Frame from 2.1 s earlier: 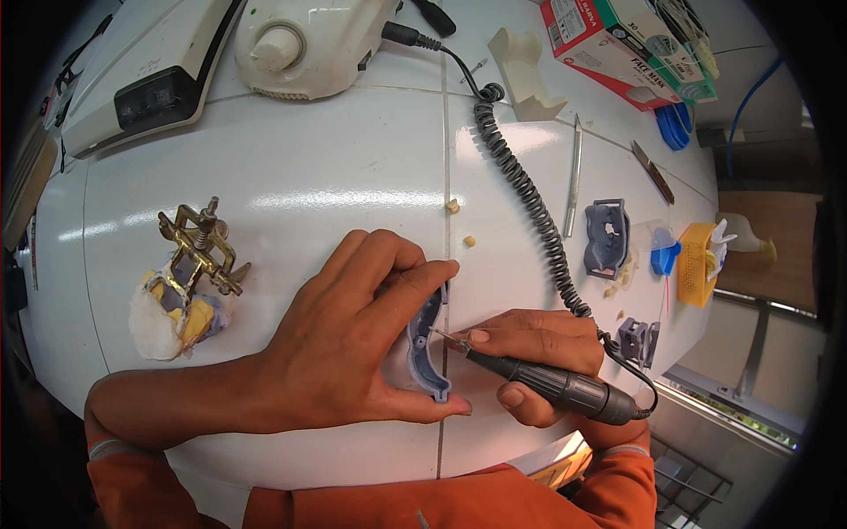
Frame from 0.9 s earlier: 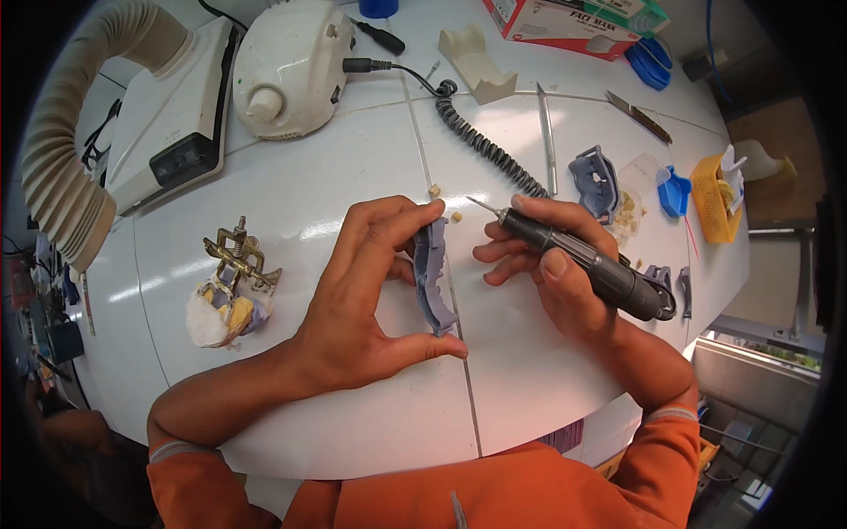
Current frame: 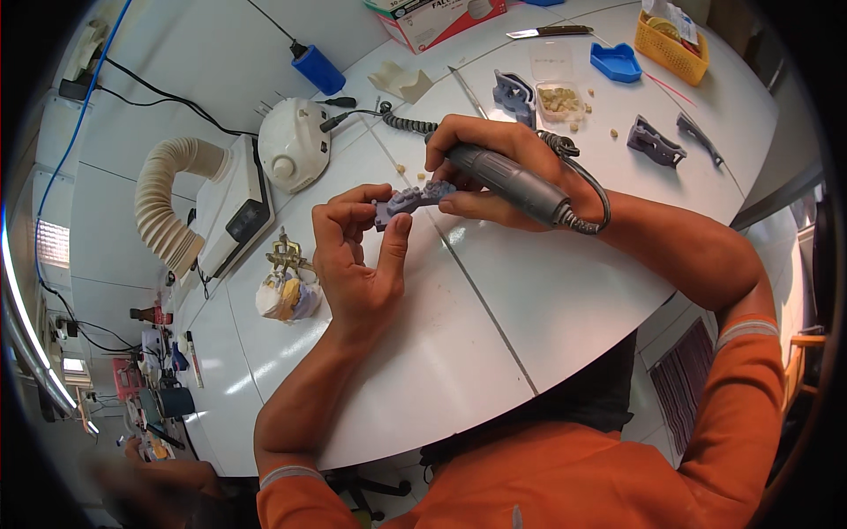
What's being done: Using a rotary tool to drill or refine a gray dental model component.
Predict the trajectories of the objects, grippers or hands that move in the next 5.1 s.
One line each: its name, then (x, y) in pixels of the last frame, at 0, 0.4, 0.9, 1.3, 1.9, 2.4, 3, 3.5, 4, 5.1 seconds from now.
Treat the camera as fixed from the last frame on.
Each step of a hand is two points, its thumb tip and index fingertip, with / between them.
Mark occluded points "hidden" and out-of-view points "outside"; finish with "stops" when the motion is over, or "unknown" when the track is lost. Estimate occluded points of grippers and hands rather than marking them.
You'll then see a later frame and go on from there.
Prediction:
gray curved dental model: (414, 200) (428, 202) (435, 207) (431, 202) (429, 191) (429, 202) (417, 192) (428, 199) (427, 195) (431, 192)
dark gray corded rotary handpiece: (507, 181) (513, 162) (514, 148) (519, 141) (524, 167) (525, 164) (529, 209) (517, 214) (526, 204) (495, 240)
left hand: (423, 233)/(367, 192) (426, 232)/(405, 201) (427, 235)/(410, 205) (430, 233)/(413, 202) (424, 230)/(401, 200) (422, 227)/(415, 194) (411, 217)/(404, 186) (420, 224)/(416, 194) (420, 223)/(414, 190) (424, 227)/(421, 184)
right hand: (445, 205)/(437, 161) (438, 177)/(443, 154) (436, 154)/(447, 143) (441, 147)/(450, 135) (449, 196)/(450, 159) (446, 169)/(456, 150) (501, 183)/(448, 165) (500, 192)/(450, 172) (494, 196)/(446, 183) (482, 196)/(416, 208)

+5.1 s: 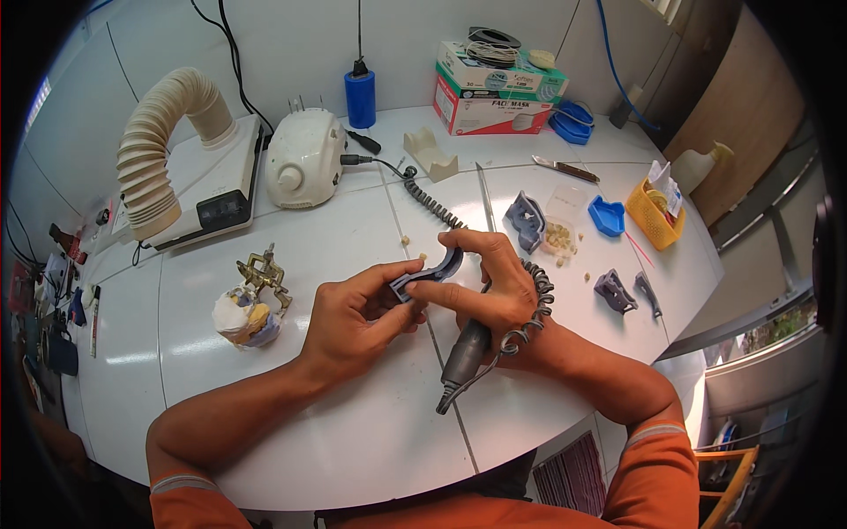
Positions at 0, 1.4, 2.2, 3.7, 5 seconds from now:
gray curved dental model: (430, 275) (423, 282) (432, 291) (437, 309) (438, 307)
dark gray corded rotary handpiece: (474, 337) (491, 323) (493, 317) (498, 331) (485, 344)
left hand: (410, 303)/(420, 263) (409, 307)/(412, 272) (412, 316)/(419, 282) (410, 334)/(421, 297) (418, 339)/(428, 293)
right hand: (469, 294)/(418, 286) (460, 290)/(470, 267) (460, 288)/(480, 270) (464, 312)/(478, 293) (461, 325)/(445, 307)

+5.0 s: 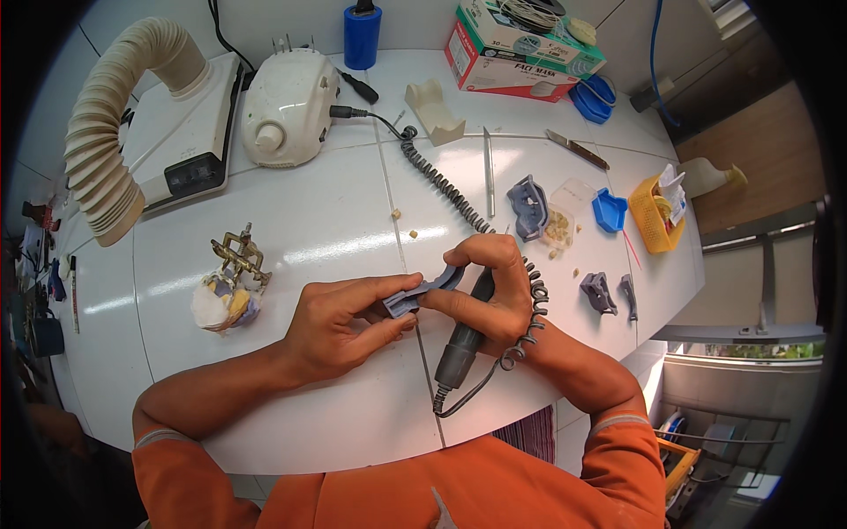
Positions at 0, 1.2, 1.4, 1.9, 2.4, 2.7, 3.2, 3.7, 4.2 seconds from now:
gray curved dental model: (425, 290) (435, 284) (428, 285) (429, 291) (424, 294) (428, 293) (425, 304) (403, 280) (404, 291)
dark gray corded rotary handpiece: (467, 335) (479, 327) (479, 330) (477, 329) (481, 336) (485, 333) (480, 342) (559, 264) (522, 284)
left hand: (401, 320)/(416, 275) (398, 312)/(416, 275) (399, 317)/(408, 271) (406, 338)/(411, 283) (407, 342)/(410, 287) (403, 326)/(404, 287) (403, 335)/(398, 299) (391, 303)/(400, 222) (398, 309)/(399, 239)
right hand: (445, 309)/(432, 294) (439, 296)/(452, 255) (434, 298)/(449, 255) (441, 297)/(454, 255) (442, 297)/(448, 255) (444, 298)/(451, 250) (437, 314)/(436, 263) (605, 245)/(515, 235) (478, 299)/(463, 269)

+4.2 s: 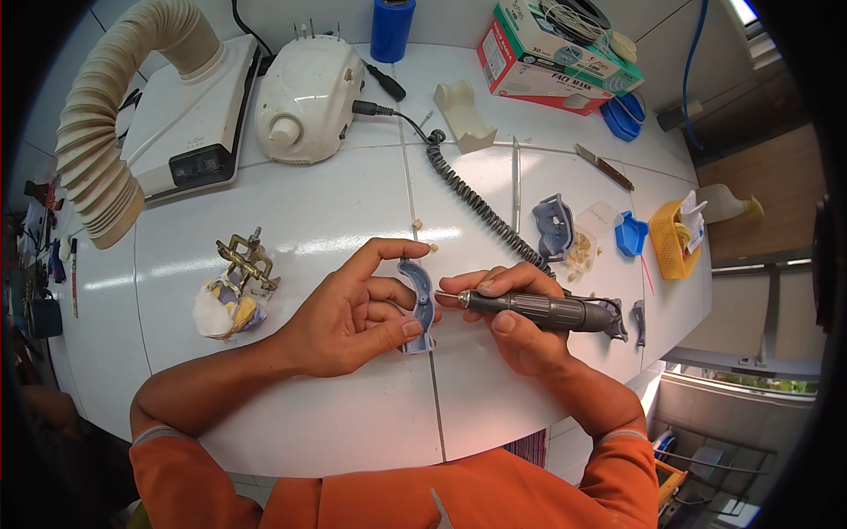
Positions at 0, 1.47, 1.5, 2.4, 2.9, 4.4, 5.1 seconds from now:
gray curved dental model: (420, 305) (396, 270) (396, 269) (420, 296) (410, 307) (407, 309) (405, 302)
dark gray corded rotary handpiece: (543, 309) (548, 291) (548, 290) (540, 297) (535, 313) (523, 335) (523, 321)
left hand: (412, 324)/(418, 249) (396, 284)/(390, 265) (396, 284)/(391, 264) (424, 361)/(420, 243) (424, 375)/(422, 251) (428, 373)/(420, 258) (424, 360)/(417, 243)
right hand: (496, 322)/(483, 288) (523, 291)/(499, 260) (522, 291)/(499, 260) (515, 303)/(490, 269) (498, 325)/(478, 288) (463, 342)/(454, 311) (476, 321)/(462, 300)

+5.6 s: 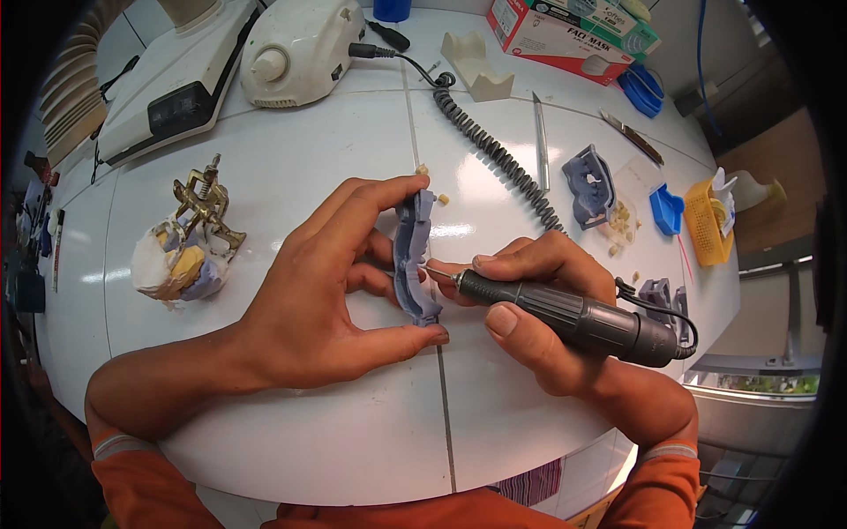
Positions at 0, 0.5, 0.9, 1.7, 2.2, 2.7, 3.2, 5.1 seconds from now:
dark gray corded rotary handpiece: (569, 317) (565, 303) (553, 319) (554, 319) (549, 334) stops
left hand: (422, 335)/(423, 180) (429, 345)/(431, 201) stops
right hand: (497, 309)/(489, 266) (513, 314)/(481, 247) (495, 336)/(466, 270) (489, 326)/(465, 260) (485, 337)/(460, 275) stops

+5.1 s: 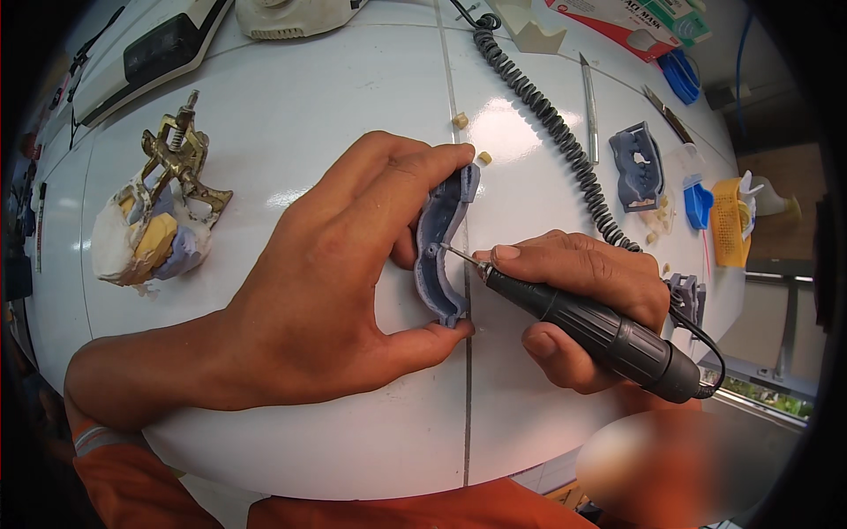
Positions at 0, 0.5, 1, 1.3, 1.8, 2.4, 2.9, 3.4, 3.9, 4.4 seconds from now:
gray curved dental model: (438, 245) (442, 240) (436, 209) (440, 212) (431, 193) (434, 178) (444, 227) (442, 224) (441, 230) (440, 231)
dark gray corded rotary handpiece: (594, 331) (618, 314) (655, 204) (644, 182) (640, 169) (643, 189) (648, 268) (605, 310) (603, 313) (595, 318)
left hand: (437, 319)/(473, 155) (439, 319)/(474, 153) (435, 298)/(451, 141) (445, 293)/(469, 143) (439, 272)/(470, 120) (436, 267)/(458, 105) (438, 305)/(482, 144) (423, 296)/(488, 148) (423, 301)/(489, 164) (421, 301)/(485, 164)
right hand: (522, 329)/(501, 256) (552, 318)/(532, 235) (641, 170)/(573, 126) (632, 140)/(564, 96) (617, 119)/(563, 104) (626, 145)/(562, 104) (612, 243)/(560, 179) (546, 322)/(516, 226) (539, 319)/(516, 222) (532, 321)/(511, 229)

